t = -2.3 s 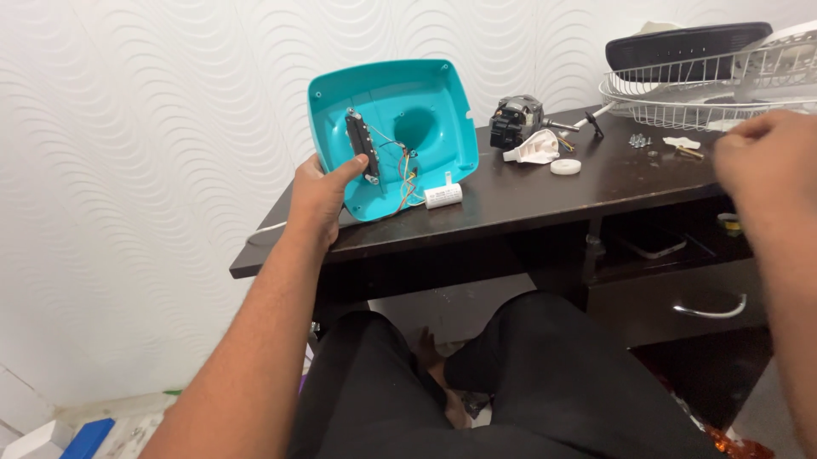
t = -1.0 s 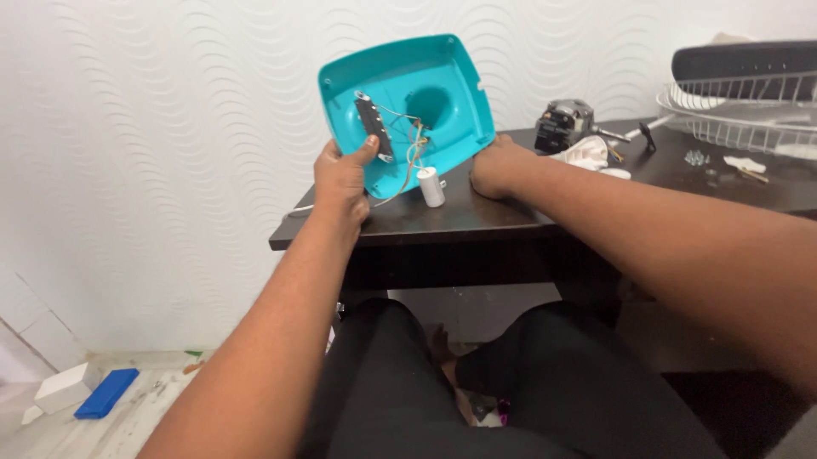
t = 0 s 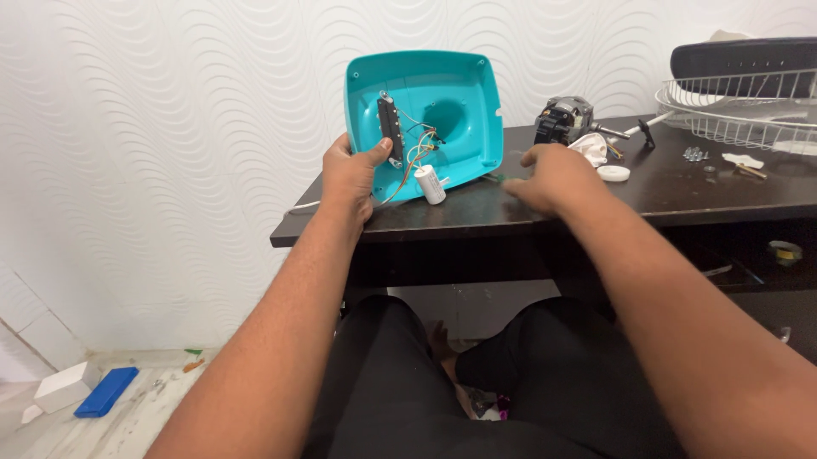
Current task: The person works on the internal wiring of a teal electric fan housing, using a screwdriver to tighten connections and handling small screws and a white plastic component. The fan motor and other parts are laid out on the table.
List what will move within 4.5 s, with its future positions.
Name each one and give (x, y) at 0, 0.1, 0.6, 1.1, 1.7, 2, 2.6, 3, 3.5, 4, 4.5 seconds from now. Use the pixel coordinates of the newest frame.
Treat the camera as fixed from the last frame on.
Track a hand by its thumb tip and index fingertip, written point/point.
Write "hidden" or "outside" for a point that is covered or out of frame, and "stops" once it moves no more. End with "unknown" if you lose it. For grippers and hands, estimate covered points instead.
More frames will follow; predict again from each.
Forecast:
green screwdriver: (499, 179) (498, 178) (458, 81) (420, 73) (418, 71) (417, 71) (405, 65) (408, 69) (411, 74) (414, 56) (401, 42)
right hand: (509, 188)/(528, 163) (509, 187)/(526, 175) (458, 79)/(454, 82) (421, 71)/(422, 70) (416, 69)/(422, 70) (414, 70)/(419, 70) (399, 64)/(398, 57) (402, 70)/(402, 62) (401, 78)/(403, 72) (401, 80)/(406, 83) (391, 90)/(399, 87)

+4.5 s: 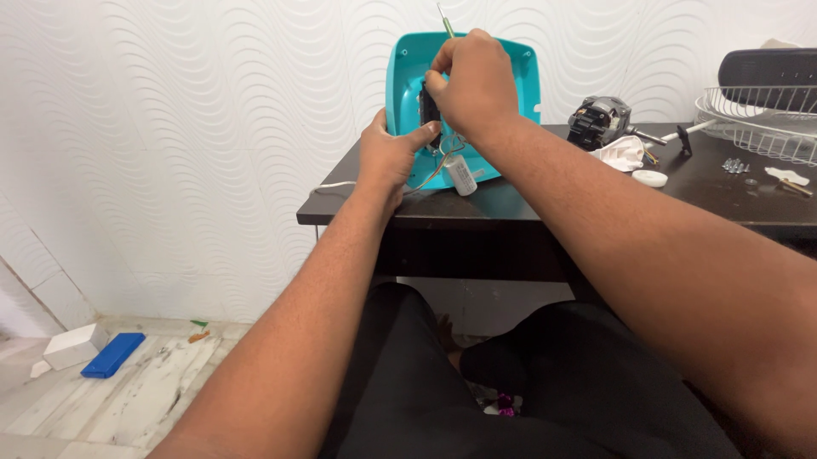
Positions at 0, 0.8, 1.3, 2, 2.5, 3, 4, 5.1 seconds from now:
green screwdriver: (449, 29) (453, 45) (446, 36) (464, 31) (563, 162) (557, 182) stops
small metal screw: (427, 76) (427, 75) (429, 71) (432, 64) hidden hidden (726, 189) hidden
right hand: (433, 78)/(442, 75) (437, 77)/(441, 77) (430, 77)/(432, 71) (440, 63)/(440, 55) (541, 173)/(544, 172) (560, 159)/(561, 156) (733, 207)/(741, 209) (676, 181)/(706, 208)

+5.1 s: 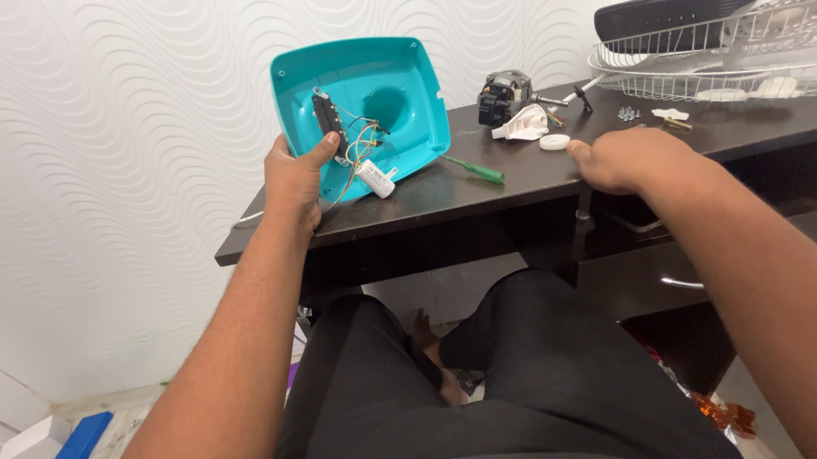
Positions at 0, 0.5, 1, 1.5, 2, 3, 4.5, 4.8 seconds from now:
small metal screw: hidden hidden hidden hidden hidden hidden (437, 111) (460, 99)
right hand: (575, 144)/(608, 162) (569, 138)/(601, 142) (575, 138)/(611, 137) (603, 132)/(611, 134) (648, 115)/(648, 112) (630, 123)/(628, 114) (447, 108)/(436, 104) (469, 96)/(465, 100)

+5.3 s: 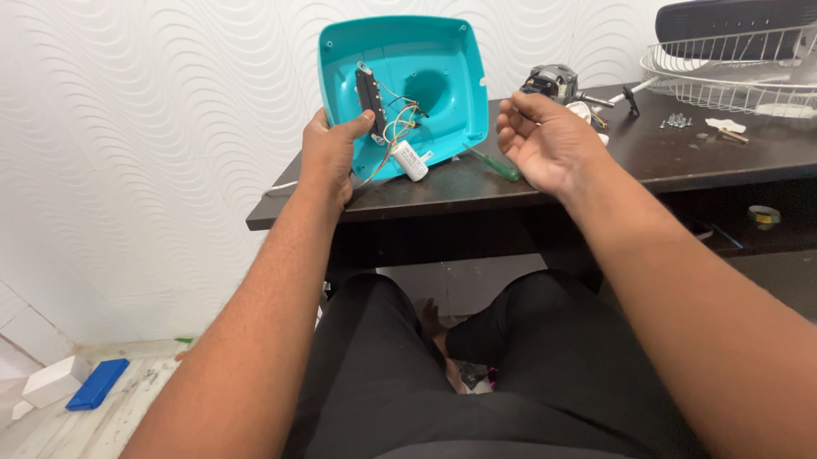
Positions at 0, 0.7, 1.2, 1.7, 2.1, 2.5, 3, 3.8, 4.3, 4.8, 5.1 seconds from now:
small metal screw: (514, 97) (481, 182) (481, 182) (469, 179) (485, 160) (501, 140) (521, 117) (513, 127) (514, 125) (511, 127) (508, 127)
left hand: (370, 116)/(364, 106) (372, 116)/(363, 105) (374, 117)/(363, 107) (374, 118)/(364, 108) (373, 118)/(365, 108) (377, 122)/(369, 110) (383, 140)/(362, 106) stops
right hand: (516, 93)/(514, 101) (486, 169)/(481, 162) (503, 180)/(498, 163) (473, 185)/(475, 171) (470, 174)/(476, 172) (509, 129)/(511, 132) (529, 118)/(519, 116) (519, 129)/(514, 124) (520, 130)/(513, 123) (517, 133)/(516, 124) (514, 132)/(509, 127)

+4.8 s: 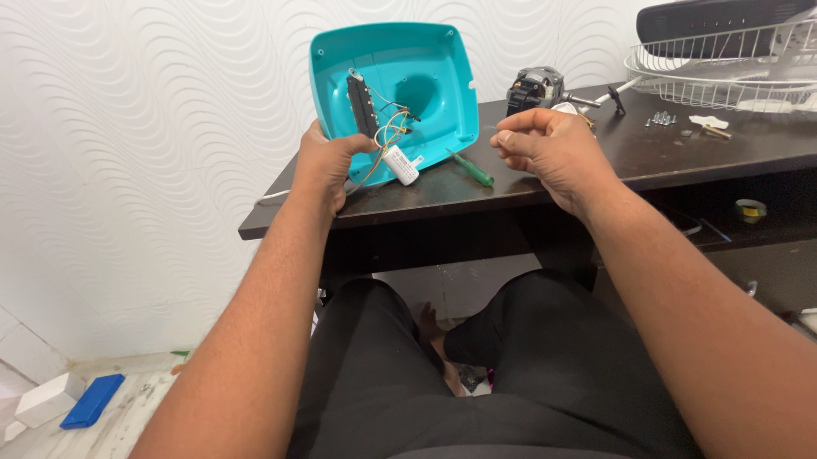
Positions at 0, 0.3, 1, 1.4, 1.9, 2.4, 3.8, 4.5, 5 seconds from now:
small metal screw: (495, 131) (491, 131) (495, 129) (511, 120) (499, 126) (486, 134) (357, 70) stops
left hand: (374, 146)/(358, 119) (374, 146)/(357, 120) (373, 144)/(358, 120) (373, 144)/(358, 122) (360, 130)/(357, 122) (363, 119)/(356, 113) stops
right hand: (502, 136)/(501, 127) (499, 135)/(494, 130) (501, 133)/(496, 129) (517, 118)/(506, 119) (501, 129)/(498, 128) (492, 139)/(490, 134) (364, 69)/(364, 66) stops

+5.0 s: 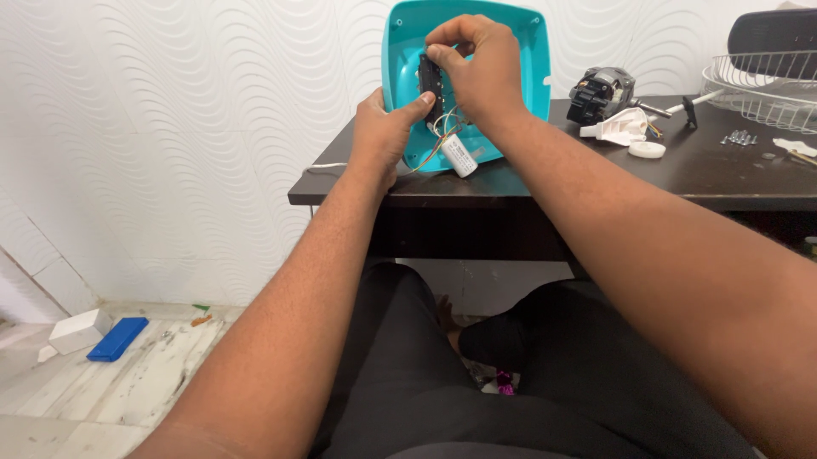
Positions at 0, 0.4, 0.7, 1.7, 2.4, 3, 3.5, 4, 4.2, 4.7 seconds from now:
white cylindrical capacitor: (458, 156) (459, 155) (459, 154) (458, 155) (458, 157) (460, 154) (489, 149) (495, 148) (485, 162) (485, 162)
left hand: (431, 97)/(420, 96) (432, 98)/(420, 95) (431, 100)/(421, 96) (431, 99)/(420, 95) (432, 99)/(424, 95) (429, 112)/(427, 101) (431, 110)/(423, 100) (444, 128)/(428, 98) stops
right hand: (433, 52)/(432, 46) (427, 48)/(438, 49) (427, 44)/(443, 51) (421, 49)/(443, 45) (459, 53)/(466, 64) (452, 160)/(462, 124) (479, 152)/(477, 140) (467, 146)/(479, 140) (507, 132)/(520, 130) (567, 141)/(574, 149)

